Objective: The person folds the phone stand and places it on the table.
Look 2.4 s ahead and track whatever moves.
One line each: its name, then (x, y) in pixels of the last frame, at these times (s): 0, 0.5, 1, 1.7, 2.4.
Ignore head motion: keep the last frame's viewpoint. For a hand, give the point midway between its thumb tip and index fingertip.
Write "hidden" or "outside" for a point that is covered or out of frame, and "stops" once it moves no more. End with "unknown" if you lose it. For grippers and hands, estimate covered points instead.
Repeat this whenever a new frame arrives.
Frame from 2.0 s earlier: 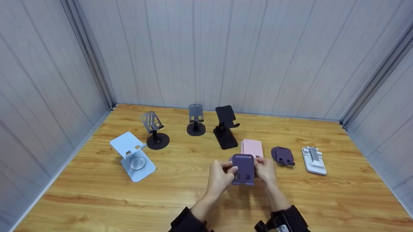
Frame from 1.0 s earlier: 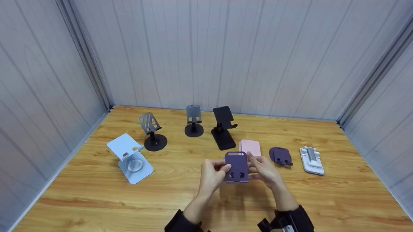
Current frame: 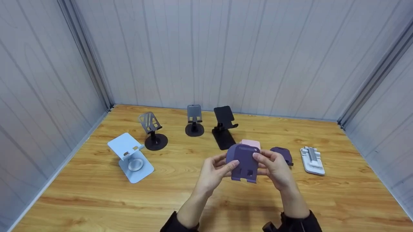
purple phone stand with round base: (244, 162) (241, 164) (240, 164) (234, 157) (253, 162)
right hand: (249, 153) (247, 156) (246, 155) (241, 161) (262, 165)

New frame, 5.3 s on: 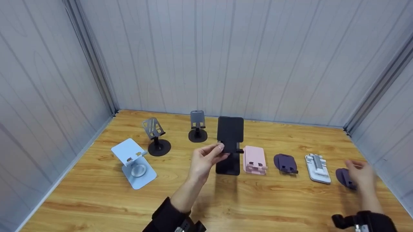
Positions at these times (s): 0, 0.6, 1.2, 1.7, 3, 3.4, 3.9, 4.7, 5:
black phone stand with rectangular base: (230, 146) (239, 153) (244, 160) (241, 162) (238, 165) (236, 166) (236, 166) stops
left hand: (222, 144) (231, 152) (237, 160) (235, 154) (228, 157) (225, 155) (225, 151) (232, 135) (230, 137)
right hand: (344, 160) (256, 168) (240, 177) (243, 180) (242, 183) stops

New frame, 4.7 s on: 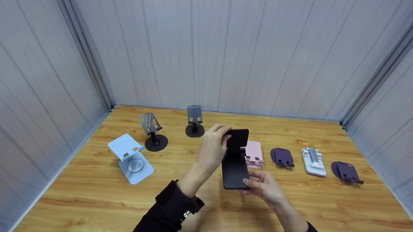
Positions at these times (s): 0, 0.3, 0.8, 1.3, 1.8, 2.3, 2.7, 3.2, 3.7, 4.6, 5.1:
black phone stand with rectangular base: (236, 160) (236, 161) (237, 164) (242, 167) (247, 163) (247, 162) (247, 161) (249, 160) (252, 158) (248, 160) (245, 162)
left hand: (229, 129) (227, 131) (226, 139) (232, 152) (238, 163) (238, 167) (238, 169) (243, 171) (237, 160) (235, 167) (233, 169)
right hand: (238, 178) (238, 178) (240, 179) (244, 176) (247, 171) (248, 169) (250, 165) (254, 162) (260, 161) (251, 163) (250, 166)

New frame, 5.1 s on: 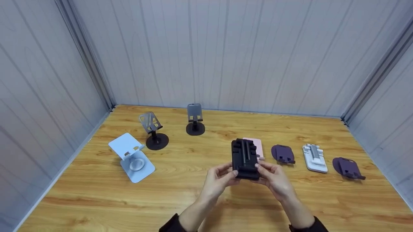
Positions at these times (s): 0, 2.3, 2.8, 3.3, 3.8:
black phone stand with rectangular base: (245, 159) hidden (363, 207) stops
light blue phone stand: (132, 157) (132, 158) (147, 151) (184, 147) (216, 152)
left hand: (233, 166) (121, 151) (136, 143) (171, 138) (205, 143)

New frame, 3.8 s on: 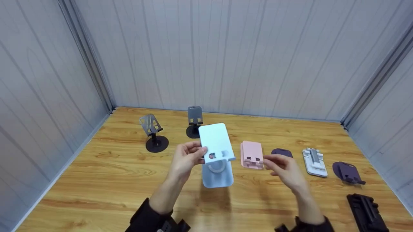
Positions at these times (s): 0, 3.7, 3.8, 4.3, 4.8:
light blue phone stand: (217, 155) (240, 172) (240, 171) (239, 169) (242, 167)
left hand: (206, 146) (231, 173) (229, 174) (228, 173) (232, 162)

